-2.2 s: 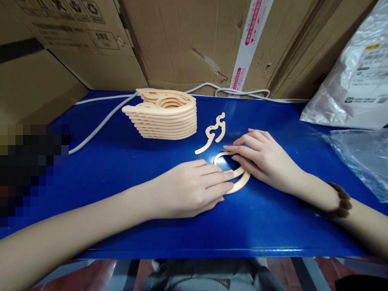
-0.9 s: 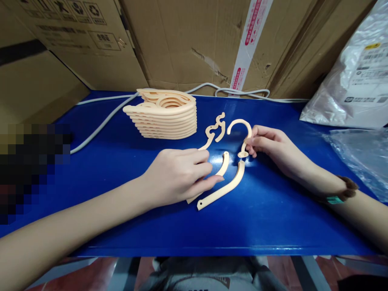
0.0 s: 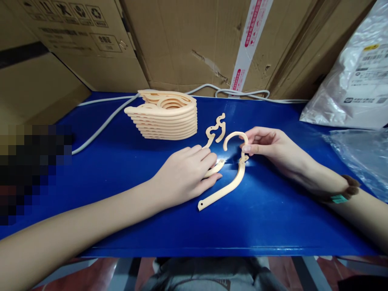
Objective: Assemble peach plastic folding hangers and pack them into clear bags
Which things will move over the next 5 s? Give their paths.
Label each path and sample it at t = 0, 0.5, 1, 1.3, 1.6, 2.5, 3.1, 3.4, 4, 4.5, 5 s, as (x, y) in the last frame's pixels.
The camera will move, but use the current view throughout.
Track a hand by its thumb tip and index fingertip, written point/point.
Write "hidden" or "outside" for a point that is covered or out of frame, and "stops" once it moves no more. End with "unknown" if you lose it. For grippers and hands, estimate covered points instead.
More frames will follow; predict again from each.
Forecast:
peach plastic hanger hook: (244, 137) (256, 124) (249, 131) (249, 131) (249, 132) (245, 134) (249, 133) (250, 134) (251, 136) (249, 138) (247, 116)
long curved peach hanger arm: (213, 170) (214, 166) (210, 167) (213, 160) (214, 160) (220, 161) (219, 162) (218, 162) (223, 166) (225, 165) (215, 154)
left hand: (220, 173)/(208, 170) (219, 168)/(207, 169) (219, 166)/(210, 166) (214, 164)/(204, 171) (212, 164)/(206, 170) (217, 166)/(214, 166) (217, 163)/(211, 161) (216, 162)/(210, 161) (217, 166)/(216, 161) (213, 165)/(216, 161) (214, 160)/(229, 145)
right hand: (241, 150)/(240, 142) (242, 137)/(248, 137) (241, 143)/(240, 127) (240, 144)/(238, 124) (239, 145)/(236, 126) (238, 147)/(231, 122) (239, 148)/(232, 121) (238, 148)/(232, 122) (239, 149)/(232, 125) (238, 149)/(230, 128) (237, 165)/(231, 155)

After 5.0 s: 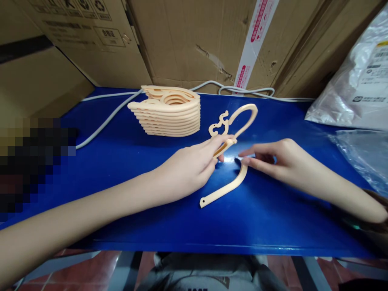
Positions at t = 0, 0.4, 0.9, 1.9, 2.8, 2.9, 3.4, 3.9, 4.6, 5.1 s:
peach plastic hanger hook: (253, 113) (238, 115) (231, 120) (233, 127) (236, 132) (237, 133) (240, 129) (238, 125) (241, 131) (240, 131)
long curved peach hanger arm: (219, 151) (215, 160) (201, 165) (197, 169) (199, 169) (199, 170) (202, 170) (207, 164) (200, 168) (202, 169)
long curved peach hanger arm: (227, 188) (262, 189) (250, 158) (239, 161) (238, 161) stops
left hand: (217, 158)/(233, 142) (233, 149)/(235, 149) (228, 147)/(229, 152) (229, 146)/(233, 148) (229, 155)/(228, 155) (229, 155)/(227, 155) (231, 155)/(227, 155) (229, 153)/(224, 155) (228, 156)/(228, 155) (229, 157)/(226, 158)
right hand: (241, 163)/(235, 153) (241, 176)/(250, 177) (254, 163)/(240, 153) (243, 165)/(233, 156) (241, 166)/(235, 156) (241, 166)/(235, 156) (243, 168)/(232, 156) (240, 168)/(229, 156) (244, 168)/(234, 157) (243, 169)/(233, 157)

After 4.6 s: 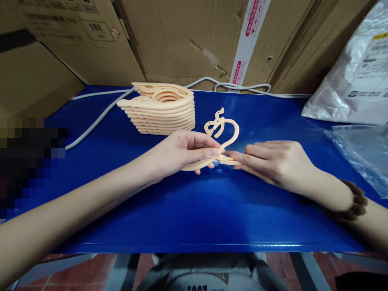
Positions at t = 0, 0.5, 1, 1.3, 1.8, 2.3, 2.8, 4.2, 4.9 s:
long curved peach hanger arm: (194, 167) (196, 167) (201, 165) (196, 152) (201, 162) (152, 167) (160, 149) (164, 149) (235, 170)
long curved peach hanger arm: (232, 162) (232, 162) (232, 165) (231, 164) (229, 163) (231, 162) (241, 155) (237, 135) (238, 127)
left hand: (222, 154)/(223, 153) (223, 154)/(221, 155) (224, 154)/(221, 155) (222, 153)/(219, 156) (221, 150)/(221, 156) (221, 152)/(220, 155) (218, 160)/(209, 156) (220, 166)/(213, 163) (223, 172)/(212, 171)
right hand: (238, 166)/(229, 154) (238, 167)/(228, 154) (237, 171)/(224, 158) (233, 169)/(222, 160) (232, 166)/(222, 162) (234, 166)/(223, 162) (240, 160)/(235, 149) (237, 163)/(227, 150) (244, 143)/(248, 144)

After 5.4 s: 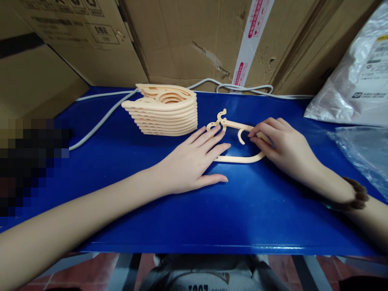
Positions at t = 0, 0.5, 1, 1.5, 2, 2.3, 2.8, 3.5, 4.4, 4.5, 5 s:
peach plastic hanger hook: (242, 131) (246, 130) (243, 133) (240, 139) (244, 136) (249, 137) (248, 138) (250, 135) (249, 136) stops
long curved peach hanger arm: (237, 160) (242, 153) (241, 154) (235, 153) (233, 159) (235, 160) (241, 163) (234, 162) stops
long curved peach hanger arm: (243, 127) (244, 126) (241, 130) (240, 132) (250, 129) (258, 130) (256, 130) (258, 127) (257, 127) stops
small notched peach hanger extension: (222, 125) (218, 138) (220, 144) (218, 143) (211, 131) (214, 141) (219, 150) (222, 158) (217, 162) stops
left hand: (228, 179)/(228, 146) (220, 151)/(217, 146) (212, 157)/(217, 147) (203, 149)/(214, 142) (211, 139)/(208, 129) (213, 144)/(211, 139) (214, 152)/(207, 157) (218, 158)/(210, 166) (224, 170)/(206, 167) (224, 171)/(206, 166) (222, 166)/(203, 165)
right hand: (254, 138)/(251, 138) (258, 134)/(253, 136) (254, 136)/(248, 139) (240, 153)/(238, 144) (240, 162)/(240, 164) (243, 162)/(242, 164) (241, 165)/(239, 162) (238, 164)/(232, 157) (237, 166)/(232, 157) stops

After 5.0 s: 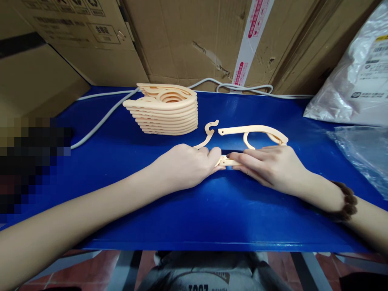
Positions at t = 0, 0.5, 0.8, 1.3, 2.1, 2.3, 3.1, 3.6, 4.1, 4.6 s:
long curved peach hanger arm: (255, 129) (252, 132) (252, 131) (250, 135) (253, 134) (253, 132) (254, 131) (252, 131) (247, 133) (252, 134)
small notched peach hanger extension: (219, 162) (219, 162) (218, 161) (220, 164) (220, 163) (218, 163) (217, 164) (217, 165) (219, 171) (218, 161)
left hand: (222, 165)/(203, 163) (220, 159)/(204, 160) (223, 162)/(205, 161) (219, 159)/(202, 161) (224, 163)/(206, 164) (222, 162)/(205, 163) (224, 165)/(206, 163) (224, 167)/(205, 165) (221, 170)/(206, 171) (220, 159)/(206, 164)
right hand: (236, 165)/(230, 157) (237, 164)/(228, 157) (238, 164)/(228, 156) (237, 164)/(228, 157) (238, 166)/(229, 159) (237, 166)/(229, 158) (237, 164)/(228, 157) (237, 165)/(227, 159) (239, 169)/(227, 164) (238, 164)/(228, 157)

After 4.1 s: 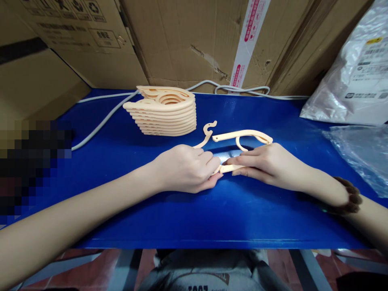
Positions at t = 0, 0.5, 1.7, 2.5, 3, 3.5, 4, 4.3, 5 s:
peach plastic hanger hook: (238, 141) (243, 140) (237, 132) (238, 132) (241, 130) stops
long curved peach hanger arm: (234, 167) (234, 160) (240, 161) (242, 169) (237, 167) stops
long curved peach hanger arm: (244, 133) (249, 134) (238, 128) (240, 127) (242, 124) (246, 123) stops
small notched peach hanger extension: (216, 171) (215, 161) (214, 163) (217, 148) (228, 151) (226, 152) (229, 154) (231, 156) (232, 160)
left hand: (219, 170)/(204, 170) (217, 159)/(204, 163) (211, 163)/(204, 164) (216, 163)/(220, 162) (213, 157)/(219, 158) (220, 168)/(215, 159) (220, 165)/(217, 158) (219, 163)/(217, 157) (218, 162)/(218, 158)
right hand: (236, 168)/(224, 163) (235, 164)/(226, 157) (248, 138)/(244, 139) (250, 139)/(240, 135) (249, 138)/(243, 134) (250, 137)/(247, 134) stops

